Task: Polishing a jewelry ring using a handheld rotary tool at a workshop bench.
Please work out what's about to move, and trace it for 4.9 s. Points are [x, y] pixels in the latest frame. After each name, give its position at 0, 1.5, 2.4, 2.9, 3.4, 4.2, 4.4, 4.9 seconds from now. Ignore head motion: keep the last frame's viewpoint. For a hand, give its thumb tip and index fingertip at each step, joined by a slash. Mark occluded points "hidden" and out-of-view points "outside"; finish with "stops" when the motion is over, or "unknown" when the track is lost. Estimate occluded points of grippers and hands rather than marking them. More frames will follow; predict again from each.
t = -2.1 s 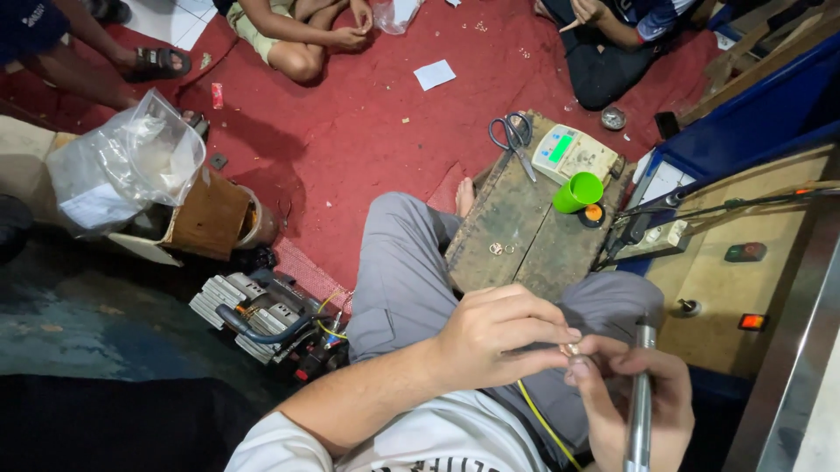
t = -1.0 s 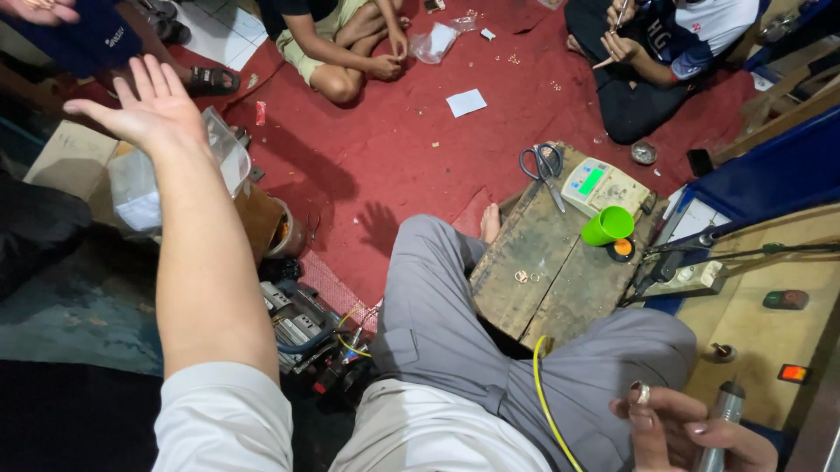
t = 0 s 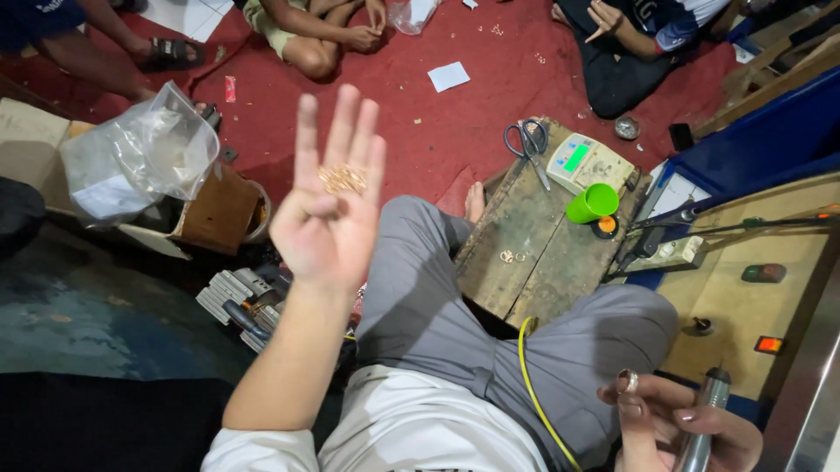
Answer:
gold ring: [627, 382] [652, 397] [686, 396] [613, 368] [587, 395] [586, 396] stops
silver rotary tool handpiece: [702, 426] outside [746, 453] [685, 443] outside outside outside outside
left hand: [337, 200]/[306, 100] [530, 241]/[535, 243] outside [597, 365]/[612, 326] [591, 413]/[601, 382] [591, 422]/[597, 382] [594, 436]/[598, 386] [586, 425]/[593, 387]
right hand: [630, 398]/[674, 414] [650, 419]/[705, 444] [681, 403]/[725, 444] [617, 391]/[675, 412] outside/[680, 451] outside/[689, 470] outside/[663, 467] outside/[635, 457]

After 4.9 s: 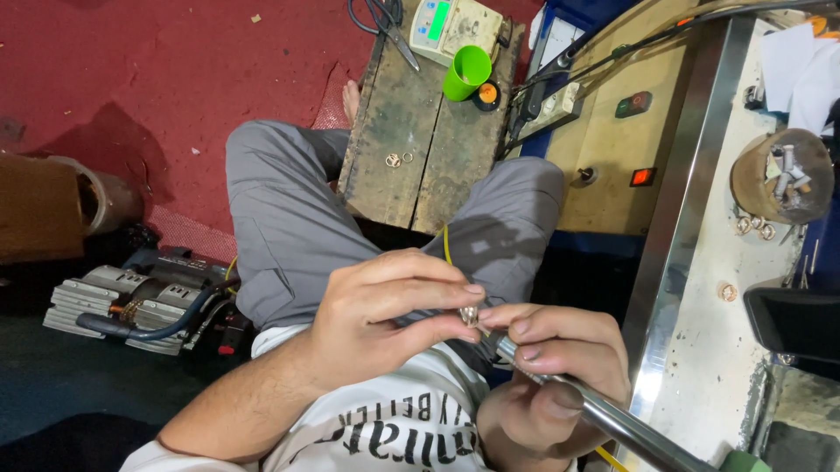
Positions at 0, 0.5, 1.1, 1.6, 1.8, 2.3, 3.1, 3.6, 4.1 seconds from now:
gold ring: [469, 315] [463, 311] [458, 307] [458, 309] [458, 310] [457, 309] [456, 308] [455, 303] [455, 297]
silver rotary tool handpiece: [591, 404] [583, 399] [578, 394] [579, 392] [577, 392] [575, 391] [575, 392] [577, 385] [576, 372]
left hand: [479, 337]/[474, 298] [469, 326]/[469, 292] [460, 315]/[464, 290] [460, 320]/[462, 292] [459, 321]/[461, 294] [461, 325]/[458, 295] [462, 325]/[457, 294] [463, 321]/[458, 288] [463, 317]/[460, 281]
right hand: [576, 394]/[528, 357] [564, 388]/[516, 353] [558, 382]/[513, 346] [557, 380]/[511, 346] [554, 379]/[510, 346] [555, 379]/[510, 345] [551, 379]/[508, 347] [550, 363]/[507, 338] [546, 355]/[506, 331]

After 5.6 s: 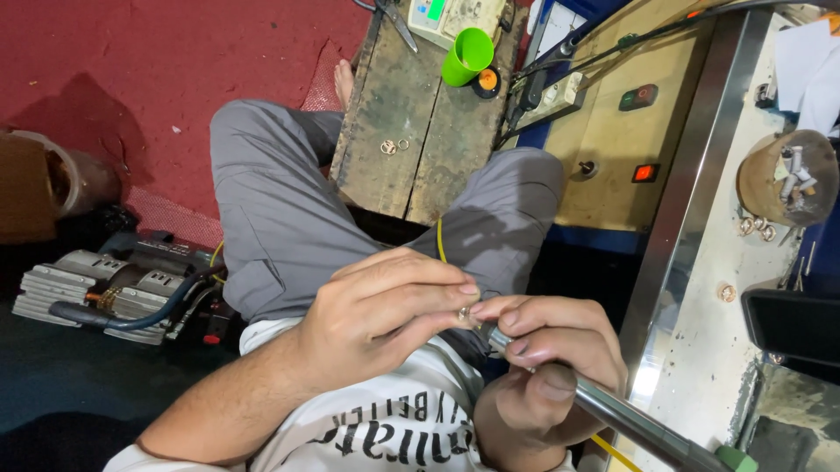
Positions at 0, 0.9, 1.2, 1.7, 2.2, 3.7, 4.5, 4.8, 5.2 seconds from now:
right hand: [566, 378]/[517, 353] [558, 378]/[511, 349] [555, 373]/[510, 349] [554, 373]/[511, 346] [560, 364]/[516, 348] [548, 364]/[509, 340] [559, 373]/[510, 349] [564, 375]/[511, 352] [571, 372]/[515, 353]

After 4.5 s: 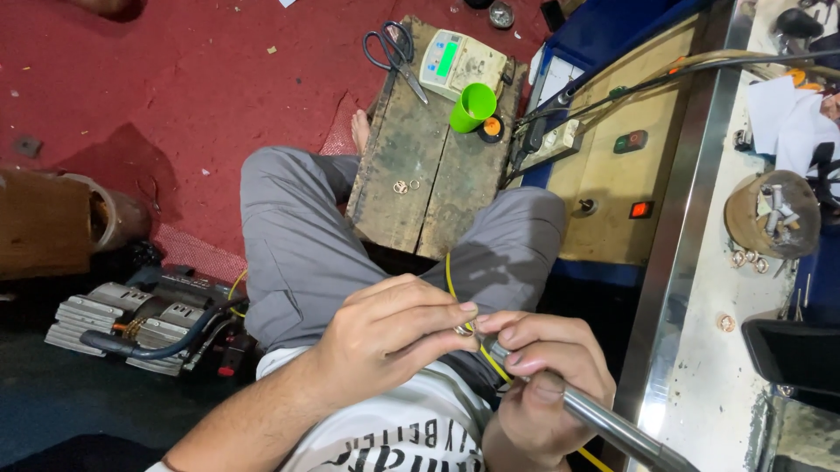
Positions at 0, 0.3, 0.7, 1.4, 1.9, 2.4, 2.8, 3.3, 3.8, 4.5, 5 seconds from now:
left hand: [472, 345]/[468, 317] [473, 349]/[467, 320] [478, 354]/[469, 320] [482, 361]/[470, 323] [479, 355]/[478, 327] [480, 352]/[478, 315] [479, 357]/[469, 317] [477, 359]/[462, 322] [476, 356]/[462, 324] [476, 359]/[460, 324] [475, 365]/[459, 324]
right hand: [555, 380]/[514, 365] [560, 382]/[515, 368] [566, 379]/[518, 369] [565, 389]/[517, 378] [575, 397]/[525, 380] [575, 397]/[524, 379] [571, 389]/[526, 375] [568, 391]/[522, 376] [564, 390]/[519, 375] [563, 388]/[517, 371] [561, 380]/[517, 372]

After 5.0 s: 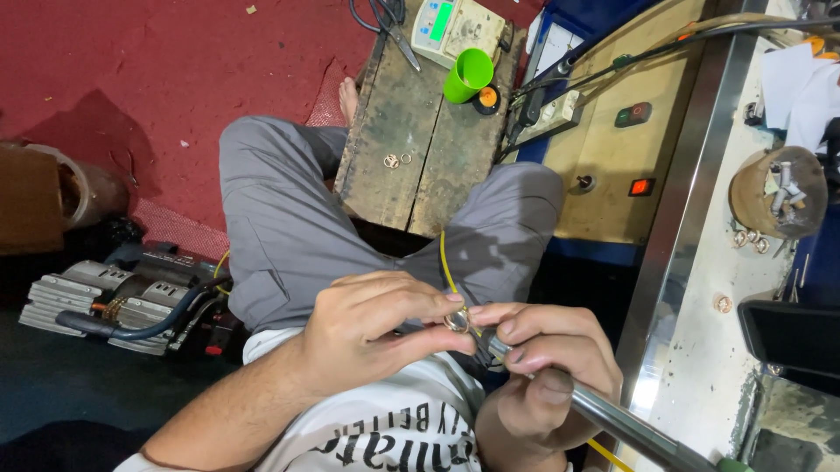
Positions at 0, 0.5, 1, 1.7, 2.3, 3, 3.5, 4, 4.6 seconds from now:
gold ring: [457, 320] [456, 320] [459, 321] [462, 327] [457, 325] [456, 323] [459, 326] [440, 307] [455, 323]
silver rotary tool handpiece: [584, 399] [585, 398] [580, 399] [583, 409] [578, 405] [579, 405] [582, 409] [603, 378] [583, 402]
left hand: [469, 354]/[453, 312] [469, 353]/[451, 312] [469, 353]/[457, 312] [470, 356]/[459, 314] [467, 356]/[454, 309] [466, 354]/[453, 310] [468, 355]/[460, 309] [440, 340]/[443, 290] [467, 350]/[457, 312]
right hand: [563, 376]/[513, 362] [562, 375]/[513, 365] [561, 383]/[512, 367] [568, 390]/[517, 376] [559, 394]/[511, 371] [563, 390]/[513, 374] [567, 395]/[514, 375] [598, 397]/[594, 348] [567, 405]/[515, 368]

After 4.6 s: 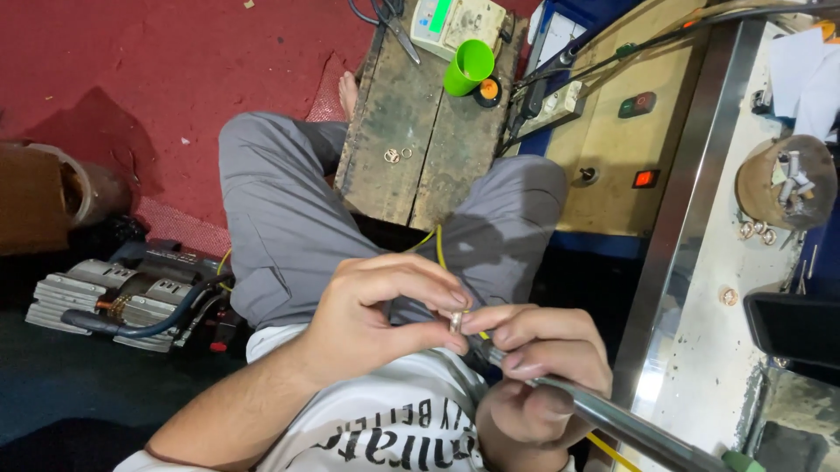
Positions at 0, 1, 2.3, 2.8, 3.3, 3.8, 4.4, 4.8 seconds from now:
silver rotary tool handpiece: [584, 400] [575, 399] [590, 398] [588, 395] [590, 390] stops
right hand: [567, 403]/[515, 365] [550, 383]/[506, 359] [568, 390]/[515, 355] [568, 388]/[515, 354] [567, 375]/[518, 351] [570, 379]/[517, 346] [568, 374]/[515, 344] [567, 371]/[516, 347]

